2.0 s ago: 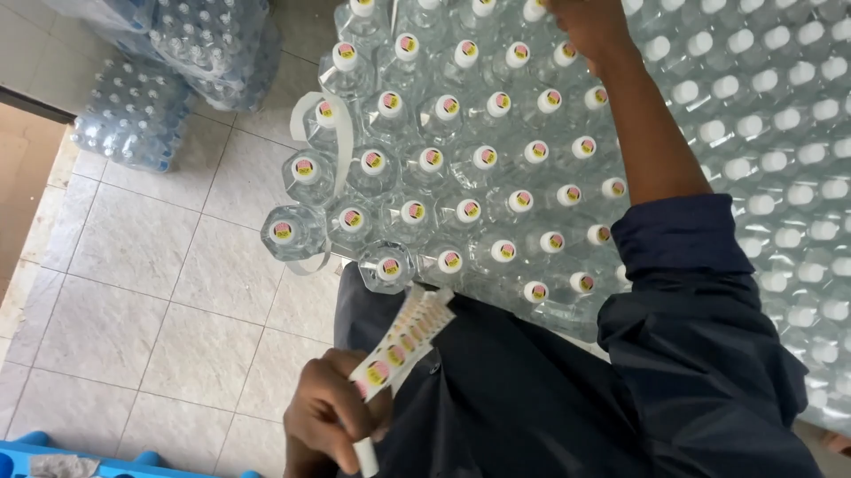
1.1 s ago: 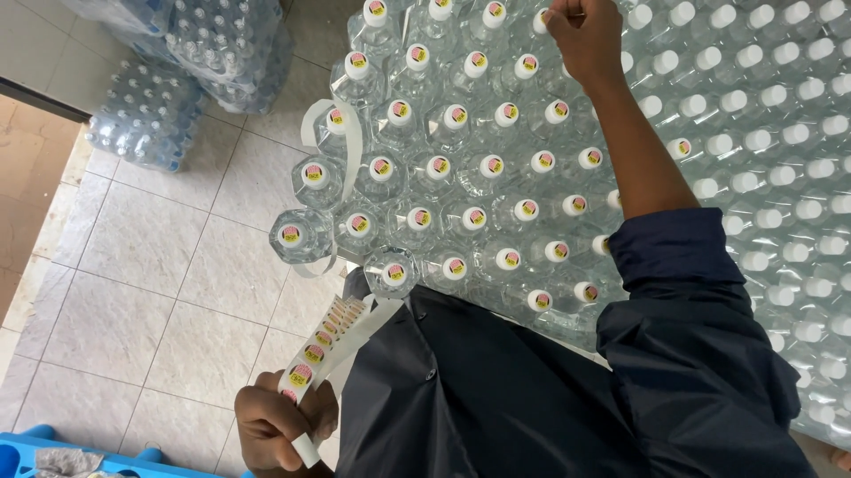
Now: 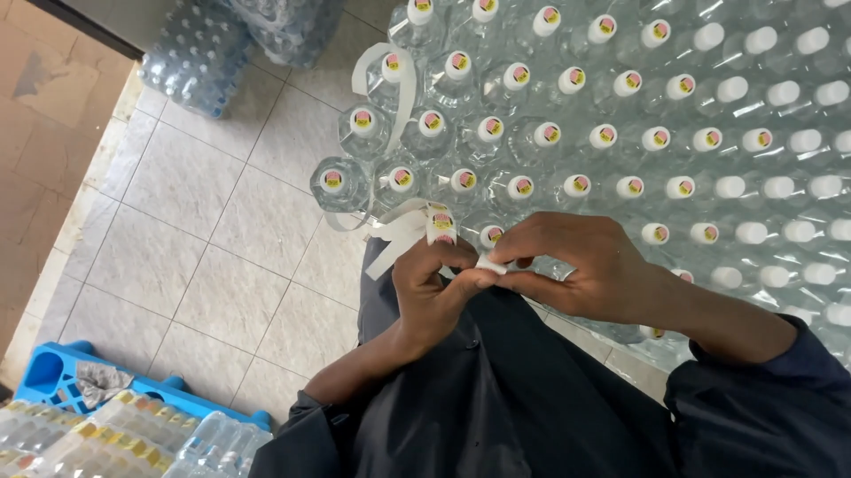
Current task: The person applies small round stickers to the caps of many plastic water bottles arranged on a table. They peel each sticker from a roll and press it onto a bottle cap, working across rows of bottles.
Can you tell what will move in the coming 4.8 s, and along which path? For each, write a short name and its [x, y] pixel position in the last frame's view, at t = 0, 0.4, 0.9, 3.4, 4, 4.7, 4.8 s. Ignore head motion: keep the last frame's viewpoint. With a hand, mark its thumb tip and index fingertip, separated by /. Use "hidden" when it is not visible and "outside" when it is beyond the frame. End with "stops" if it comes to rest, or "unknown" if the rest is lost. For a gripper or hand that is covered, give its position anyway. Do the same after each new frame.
strip of round stickers: [443, 228] [445, 226] [459, 243] [100, 163] [248, 234] [420, 349] [461, 340]
round pink and yellow sticker: hidden hidden hidden hidden hidden [433, 410] [472, 401]
left hand: [492, 276]/[475, 270] [503, 261]/[504, 245] [513, 292]/[503, 286] [125, 225]/[137, 236] [280, 320]/[280, 281] [424, 396]/[436, 388] [458, 387]/[470, 382]
right hand: [496, 273]/[488, 255] [527, 261]/[512, 241] [571, 173]/[567, 165] outside [296, 316]/[303, 293] [432, 415]/[443, 403] [470, 407]/[480, 397]

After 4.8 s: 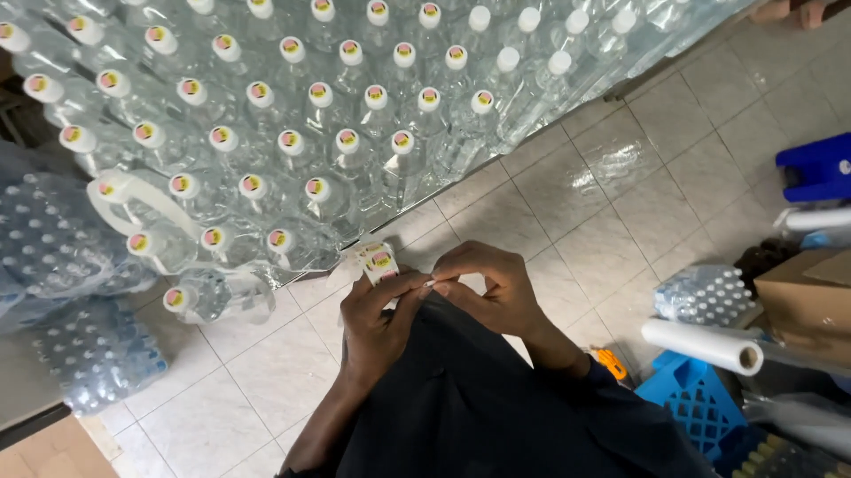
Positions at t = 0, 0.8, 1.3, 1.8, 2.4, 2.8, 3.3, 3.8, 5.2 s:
strip of round stickers: [379, 263] [512, 160] [553, 155] [519, 136] [533, 108] [540, 124] [534, 123] [519, 123] [532, 121]
round pink and yellow sticker: [431, 283] [520, 50] stops
round pink and yellow sticker: hidden hidden hidden hidden [580, 113] [574, 61] [574, 65] [578, 54] [578, 54]
left hand: [424, 289]/[424, 276] [560, 192]/[547, 197] [605, 173]/[593, 182] [563, 129]/[558, 147] [583, 119]/[572, 113] [590, 140]/[573, 144] [581, 138]/[567, 145] [571, 132]/[557, 141] [585, 131]/[572, 132]
right hand: [435, 288]/[430, 274] [525, 50]/[524, 46] [520, 44]/[519, 29] [576, 90]/[560, 79] [588, 97]/[584, 90] [584, 49]/[583, 51] [582, 49]/[590, 23] [594, 62]/[591, 53] [602, 9]/[601, 8]

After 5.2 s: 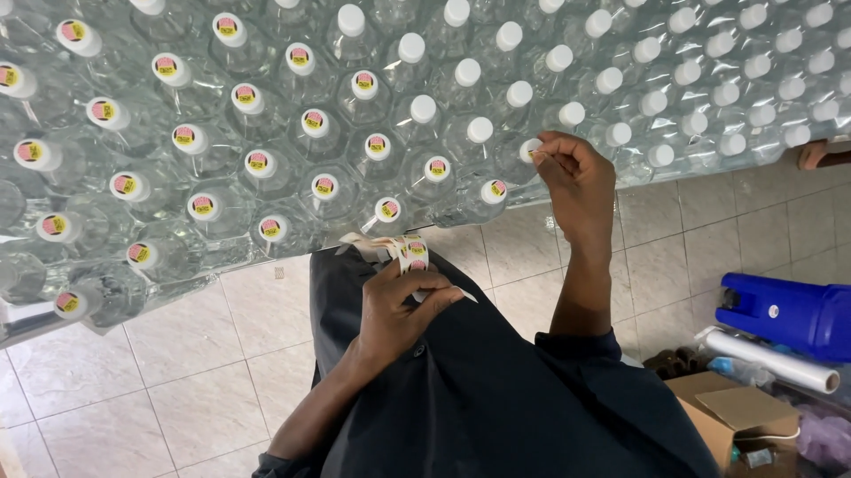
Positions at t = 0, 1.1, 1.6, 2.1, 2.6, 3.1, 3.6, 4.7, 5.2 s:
strip of round stickers: [414, 254] [381, 277] [148, 314] [183, 331] [224, 290] [190, 333] [232, 366] [463, 269] [462, 234]
piece of white backing paper: hidden hidden [325, 293] [268, 222] [291, 234] stops
left hand: [462, 288]/[450, 282] [429, 318]/[427, 308] [195, 339]/[184, 354] [216, 315]/[224, 311] [249, 296]/[252, 288] [212, 341]/[203, 314] [244, 372]/[246, 345] [432, 268]/[451, 257] [491, 253]/[495, 254]
right hand: [540, 153]/[541, 151] [546, 182]/[543, 168] [415, 282]/[410, 266] [303, 228]/[310, 210] [352, 281]/[360, 241] [350, 286]/[361, 261] [321, 324]/[311, 315] [469, 303]/[467, 301] [473, 292]/[478, 290]

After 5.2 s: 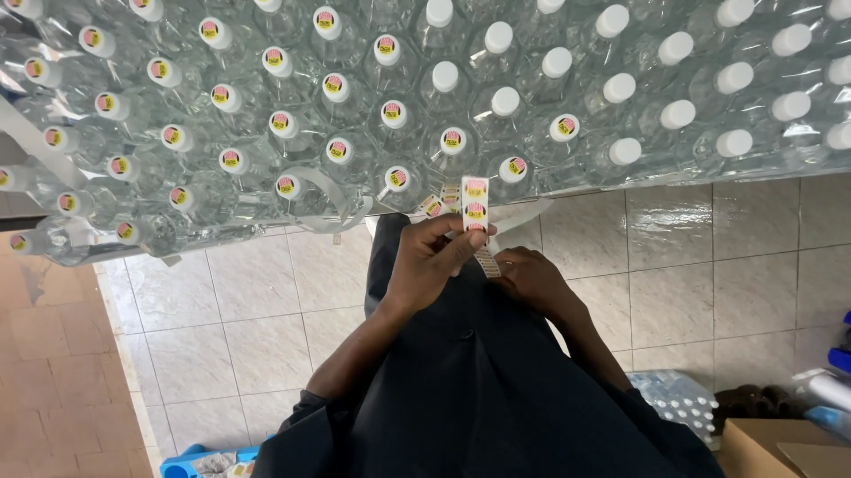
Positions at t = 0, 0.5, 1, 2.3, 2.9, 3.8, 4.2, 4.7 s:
strip of round stickers: [475, 215] [457, 225] [423, 224] [463, 194] [487, 182] [494, 183] [490, 205] [471, 196]
round pink and yellow sticker: hidden hidden hidden [511, 215] [545, 195] [626, 137] stops
left hand: [480, 233]/[486, 236] [497, 258]/[490, 238] [462, 249]/[463, 245] [505, 225]/[505, 219] [529, 205]/[532, 196] [532, 237]/[538, 226] [517, 264]/[520, 254] [518, 228]/[512, 216]
right hand: [490, 278]/[498, 278] [492, 256]/[492, 240] [473, 258]/[472, 239] [516, 229]/[513, 217] [548, 204]/[540, 199] [632, 145]/[633, 140] [619, 166]/[622, 147] [522, 250]/[534, 222]

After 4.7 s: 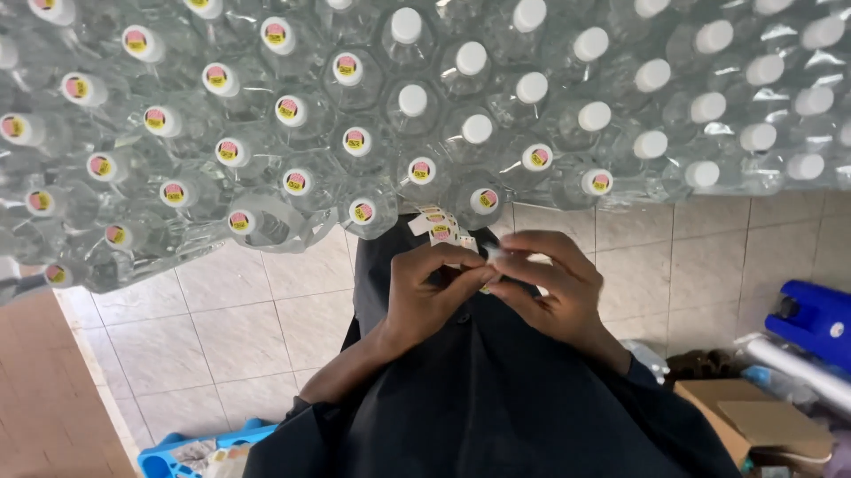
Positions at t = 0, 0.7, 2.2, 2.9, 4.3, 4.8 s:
strip of round stickers: [444, 231] [438, 234] [445, 237] [433, 226] [416, 235] [419, 234]
round pink and yellow sticker: hidden [488, 268] [594, 114] stops
left hand: [491, 267]/[485, 252] [483, 270]/[485, 255] [485, 285]/[467, 287] [482, 257]/[472, 260] [467, 277]/[452, 273] [468, 278]/[455, 274]
right hand: [495, 288]/[508, 261] [499, 269]/[497, 257] [595, 109]/[601, 86] [491, 274]/[490, 237] [483, 124]/[485, 121] [477, 112]/[489, 75]

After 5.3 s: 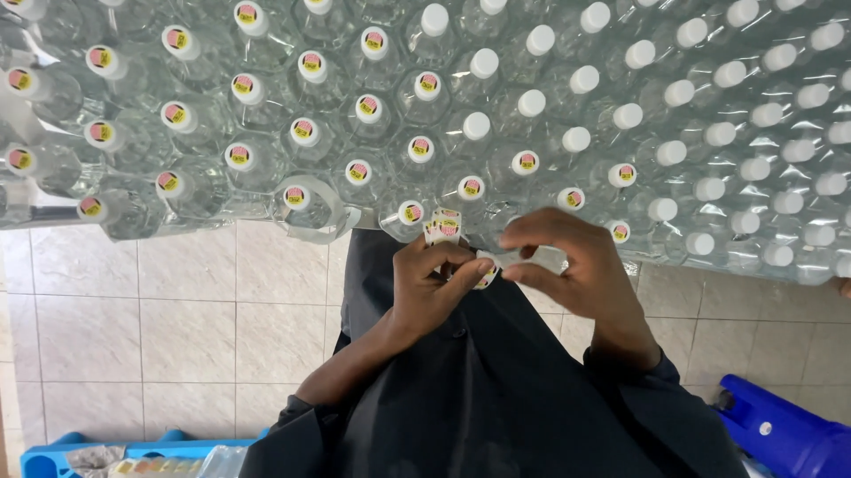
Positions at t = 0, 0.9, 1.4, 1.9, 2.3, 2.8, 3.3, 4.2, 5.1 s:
strip of round stickers: [445, 230] [450, 235] [453, 237] [456, 236] [445, 224] [444, 223] [450, 230] [453, 238] [403, 212]
round pink and yellow sticker: hidden [567, 186] [577, 140] [573, 142] [577, 135] stops
round pink and yellow sticker: hidden hidden hidden hidden hidden [496, 246] [514, 149] [478, 124] [470, 115]
left hand: [490, 262]/[479, 261] [502, 273]/[487, 261] [498, 280]/[483, 272] [500, 277]/[486, 270] [498, 262]/[482, 260] [496, 256]/[494, 233] [500, 268]/[485, 265] [491, 287]/[475, 284] [452, 257]/[452, 244]
right hand: [506, 263]/[504, 229] [566, 194]/[565, 189] [587, 138]/[585, 133] [580, 128]/[589, 112] [555, 190]/[558, 163] [506, 250]/[502, 237] [514, 157]/[513, 148] [484, 105]/[484, 88] [465, 259]/[461, 242]

